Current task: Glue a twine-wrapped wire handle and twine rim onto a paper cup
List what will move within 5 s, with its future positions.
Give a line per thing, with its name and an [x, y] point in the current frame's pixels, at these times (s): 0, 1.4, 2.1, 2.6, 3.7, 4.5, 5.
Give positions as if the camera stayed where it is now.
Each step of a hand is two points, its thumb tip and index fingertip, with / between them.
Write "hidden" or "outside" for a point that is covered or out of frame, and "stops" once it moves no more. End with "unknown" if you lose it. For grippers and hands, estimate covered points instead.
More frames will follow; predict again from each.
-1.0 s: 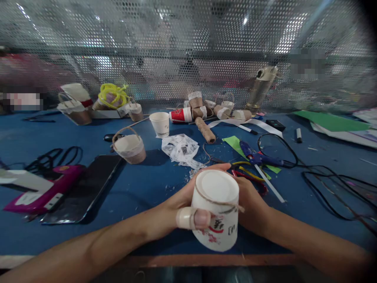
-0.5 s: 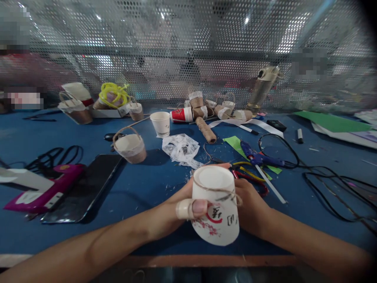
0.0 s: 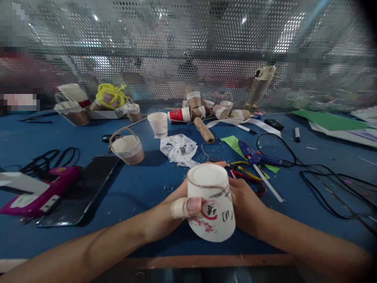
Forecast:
white printed paper cup: [211, 202] [196, 184] [200, 193] [201, 192] [198, 183] stops
blue hot glue gun: [255, 156] [255, 156] [254, 156] [265, 145] [279, 189] [278, 190] [281, 197]
brown twine strand: [227, 191] [215, 175] [221, 185] [221, 184] [217, 177] stops
left hand: [198, 202]/[216, 163] [197, 186]/[201, 162] [210, 194]/[213, 178] [210, 189]/[214, 176] [203, 181]/[206, 167] [203, 179]/[204, 166] [210, 183]/[204, 165]
right hand: [209, 196]/[203, 197] [219, 189]/[218, 176] [263, 160]/[255, 152] [258, 148]/[260, 146] [250, 184]/[266, 190] [251, 187]/[269, 192] [252, 188]/[268, 194]

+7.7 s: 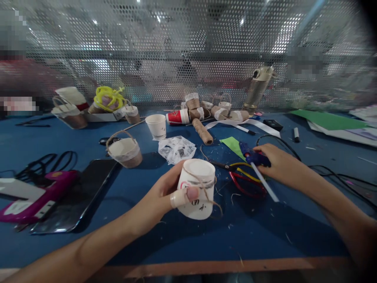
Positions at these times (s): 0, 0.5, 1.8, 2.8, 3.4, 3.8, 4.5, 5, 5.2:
white printed paper cup: [197, 189] [194, 182] [196, 184] [197, 188] [198, 188] [198, 191] [202, 195] [198, 191] [198, 190]
brown twine strand: [210, 189] [209, 182] [214, 181] [216, 182] [216, 183] [216, 182] [216, 185] [216, 180] [219, 181]
left hand: [204, 188]/[206, 171] [206, 184]/[200, 165] [210, 187]/[201, 171] [207, 187]/[202, 176] [207, 191]/[202, 177] [206, 189]/[204, 178] [213, 198]/[212, 181] [213, 197]/[205, 174] [213, 194]/[208, 174]
right hand: [256, 163]/[252, 153] [215, 198]/[214, 193] [222, 182]/[224, 186] [219, 181]/[222, 186] [218, 181]/[221, 186] [218, 178]/[220, 182] [218, 185]/[222, 186] [245, 160]/[237, 157] [259, 159]/[249, 151]

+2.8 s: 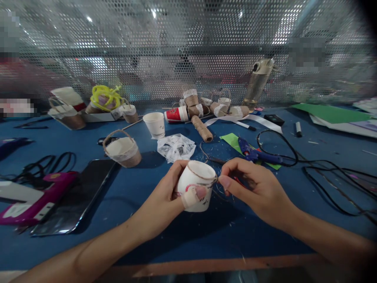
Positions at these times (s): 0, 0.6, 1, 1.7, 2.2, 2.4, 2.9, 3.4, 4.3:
white printed paper cup: [197, 186] [197, 187] [197, 190] [201, 193] [197, 190] [198, 189] [195, 187] [191, 185] [191, 180]
blue hot glue gun: [255, 153] [255, 153] [255, 153] [255, 153] [255, 153] [252, 152] [254, 152] [277, 158] [285, 198]
brown twine strand: [216, 180] [216, 181] [216, 180] [216, 183] [216, 178] [219, 178] [217, 174] [211, 173] [211, 181]
left hand: [206, 186]/[202, 174] [207, 189]/[202, 175] [206, 187]/[203, 176] [213, 196]/[212, 179] [213, 195]/[204, 172] [212, 193]/[208, 172] [203, 181]/[207, 167] [191, 178]/[202, 162] [199, 187]/[196, 160]
right hand: [219, 179]/[222, 184] [218, 179]/[221, 184] [218, 176]/[220, 180] [218, 183]/[222, 184] [245, 157]/[237, 154] [260, 155]/[250, 148] [265, 157]/[258, 149] [246, 165]/[256, 170] [251, 184]/[268, 192]

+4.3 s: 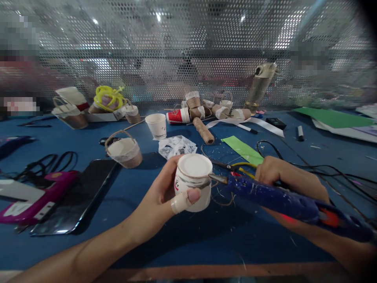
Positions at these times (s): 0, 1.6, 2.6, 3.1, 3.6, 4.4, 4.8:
white printed paper cup: [193, 183] [193, 180] [194, 186] [196, 185] [197, 183] [201, 188] [202, 188]
blue hot glue gun: [289, 204] [288, 208] [284, 199] [280, 174] [260, 173] [257, 164] [252, 164]
brown twine strand: [213, 185] [214, 184] [215, 188] [216, 184] [217, 183] [221, 181] [221, 182]
left hand: [201, 190]/[198, 162] [202, 194]/[199, 162] [207, 192]/[200, 164] [205, 189]/[200, 167] [210, 187]/[200, 166] [213, 193]/[206, 174] [215, 194]/[206, 173]
right hand: [253, 188]/[271, 197] [261, 184]/[277, 200] [255, 191]/[274, 199] [247, 175]/[251, 180] [223, 189]/[238, 193] [226, 179]/[238, 186] [224, 179]/[240, 190]

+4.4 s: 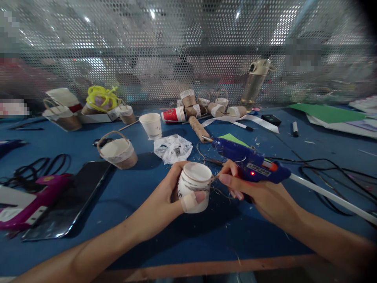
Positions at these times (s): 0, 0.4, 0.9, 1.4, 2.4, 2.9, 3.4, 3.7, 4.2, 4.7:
white printed paper cup: [194, 187] [195, 187] [196, 188] [198, 190] [194, 193] [188, 188] [186, 188] [186, 186] stops
blue hot glue gun: [247, 161] [243, 161] [243, 161] [244, 162] [249, 168] [275, 203] [275, 201] [275, 203] [273, 203] [281, 195]
brown twine strand: [214, 179] [214, 181] [214, 183] [216, 185] [214, 183] [208, 183] [207, 185] [207, 185] [205, 183] [208, 181]
left hand: [206, 192]/[200, 173] [208, 193]/[200, 172] [209, 196]/[201, 173] [210, 201]/[204, 175] [206, 201]/[202, 174] [195, 202]/[196, 165] [193, 204]/[194, 164] [195, 200]/[194, 164] [198, 198]/[193, 164] [199, 197]/[196, 165]
right hand: [219, 177]/[232, 184] [218, 177]/[234, 188] [217, 180]/[232, 186] [217, 179]/[228, 187] [223, 181]/[235, 186] [242, 201]/[261, 204] [242, 199]/[262, 202] [241, 200]/[259, 201] [246, 199]/[262, 201] [241, 190]/[250, 191]

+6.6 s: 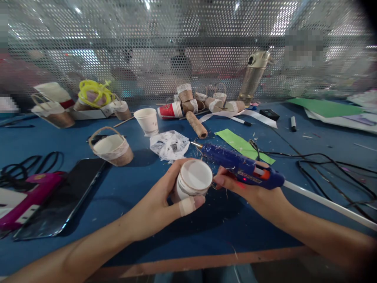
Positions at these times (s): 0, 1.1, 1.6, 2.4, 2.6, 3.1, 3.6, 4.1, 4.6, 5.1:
white printed paper cup: [193, 183] [195, 184] [186, 181] [185, 180] [185, 179] stops
blue hot glue gun: [241, 167] [241, 169] [258, 169] [265, 200] [266, 201] [267, 205] [266, 202] [266, 205] stops
brown twine strand: [212, 182] [214, 181] [207, 172] [199, 168] [200, 168] [201, 171] [202, 175] [202, 172] stops
left hand: [208, 197]/[201, 168] [207, 197]/[204, 166] [182, 177]/[197, 164] [187, 187]/[193, 163] [188, 190]/[191, 163] [190, 190]/[191, 162] [189, 192]/[190, 159] [189, 191]/[189, 159] [189, 190]/[189, 158] [188, 192]/[190, 161]
right hand: [214, 178]/[221, 180] [213, 184]/[222, 181] [229, 178]/[237, 176] [239, 192]/[254, 197] [239, 190]/[255, 199] [238, 188]/[258, 199] [240, 189]/[258, 198] [238, 188]/[256, 198] [238, 186]/[257, 199] [240, 187]/[259, 200]

